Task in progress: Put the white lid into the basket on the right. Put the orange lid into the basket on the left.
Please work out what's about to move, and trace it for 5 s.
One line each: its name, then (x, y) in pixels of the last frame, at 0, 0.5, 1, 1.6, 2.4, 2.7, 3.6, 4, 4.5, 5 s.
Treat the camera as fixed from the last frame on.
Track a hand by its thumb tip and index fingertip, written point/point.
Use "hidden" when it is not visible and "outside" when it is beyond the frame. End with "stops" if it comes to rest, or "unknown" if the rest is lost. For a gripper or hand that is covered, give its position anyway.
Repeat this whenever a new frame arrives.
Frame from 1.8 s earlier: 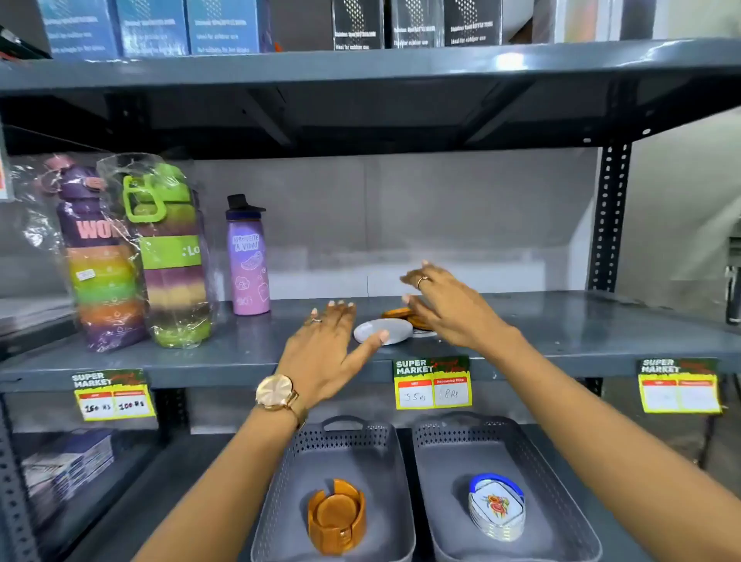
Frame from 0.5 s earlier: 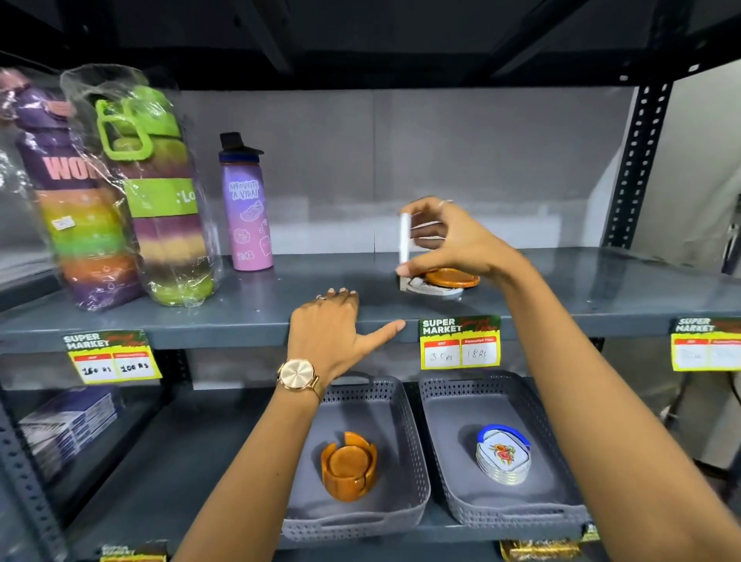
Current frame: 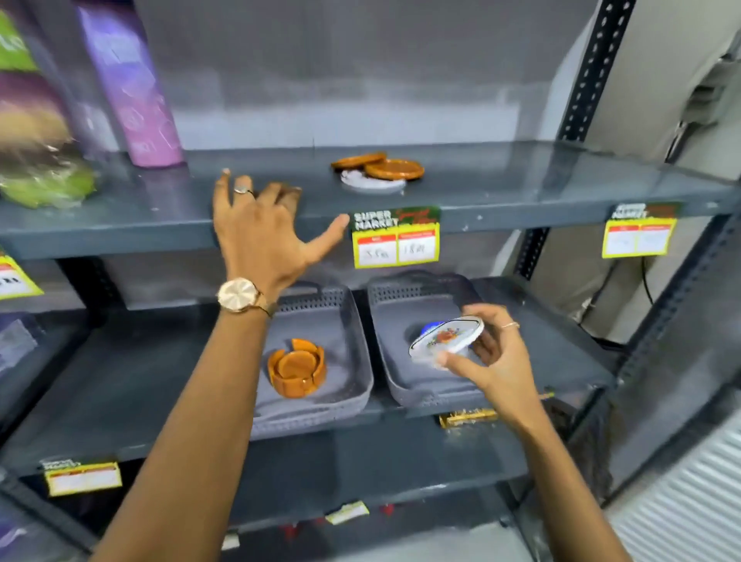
orange round lid: (359, 161) (359, 161) (359, 161) (359, 161) (359, 161) (360, 168) (354, 322) (301, 346) (292, 361) (285, 357)
left hand: (341, 212)/(287, 199) (299, 180)/(288, 203) (302, 179)/(291, 201) (302, 181)/(292, 204) (298, 184)/(293, 205) (302, 182)/(296, 211) (281, 185)/(268, 206) (271, 188)/(270, 198) stops
right hand: (434, 363)/(461, 319) (436, 353)/(461, 349) (439, 359)/(457, 341) (452, 353)/(452, 344) (414, 89)/(408, 109) (331, 167)/(359, 149) (336, 372)/(357, 294) (282, 363)/(303, 340) (292, 372)/(296, 342) (292, 340)/(292, 302)

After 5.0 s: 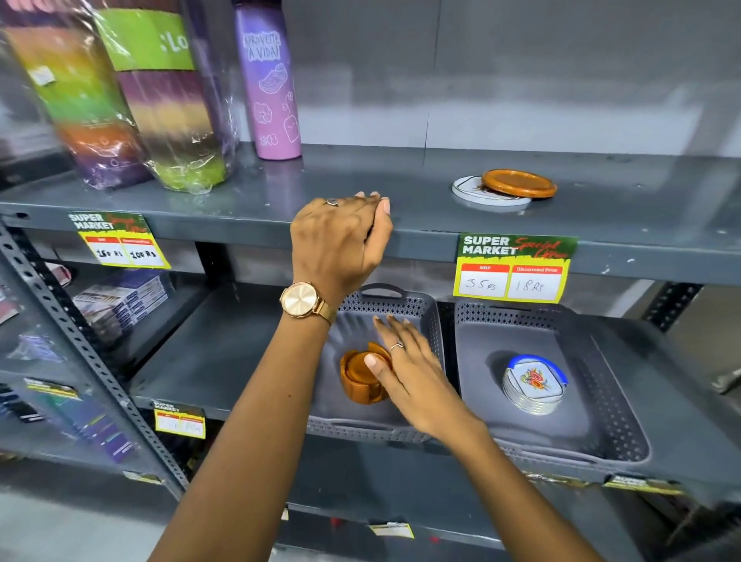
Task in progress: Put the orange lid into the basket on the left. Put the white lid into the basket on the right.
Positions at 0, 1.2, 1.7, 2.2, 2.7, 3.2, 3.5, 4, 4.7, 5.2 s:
orange round lid: (519, 183) (509, 187) (424, 279) (383, 357) (363, 362) stops
white floral lid: (489, 193) (489, 193) (489, 193) (489, 193) (489, 193) (489, 193) (489, 193) (489, 193) (484, 164) (474, 380)
left hand: (375, 195)/(375, 203) (374, 198)/(374, 216) (361, 197)/(355, 214) (346, 215)/(332, 186) (344, 216)/(333, 201) (346, 216)/(335, 203) (335, 212)/(336, 207) (391, 195)/(381, 193) (393, 200)/(385, 219) (407, 206)/(400, 209)
right hand: (369, 355)/(377, 312) (479, 190)/(499, 176) (412, 352)/(393, 246) (366, 392)/(377, 346) (351, 386)/(353, 345) (360, 360)/(356, 330) (358, 356)/(353, 314) (457, 132)/(462, 131) (454, 180)/(493, 146) (465, 436)/(462, 352)

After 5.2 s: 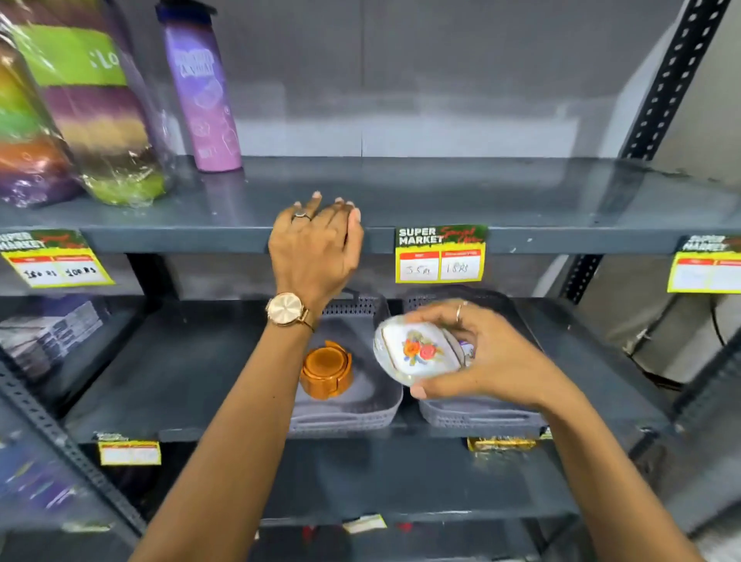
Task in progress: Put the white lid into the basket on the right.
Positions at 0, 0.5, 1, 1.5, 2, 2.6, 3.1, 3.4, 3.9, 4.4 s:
white floral lid: (418, 350) (474, 363) (477, 358) (474, 352) (469, 352) (472, 352) (466, 344) stops
left hand: (348, 206)/(342, 210) (346, 203)/(348, 207) (344, 204)/(349, 206) (346, 206)/(349, 206) (368, 331)/(352, 287) (342, 393)/(332, 330) (335, 388)/(337, 331) (331, 387)/(341, 341) (331, 392)/(338, 322) (333, 400)/(337, 327)
right hand: (414, 397)/(406, 329) (456, 380)/(472, 369) (470, 373)/(482, 361) (466, 373)/(478, 339) (452, 370)/(466, 326) (468, 382)/(464, 330) (466, 373)/(451, 330) (463, 376)/(450, 332) (459, 383)/(455, 319) (455, 382)/(465, 321)

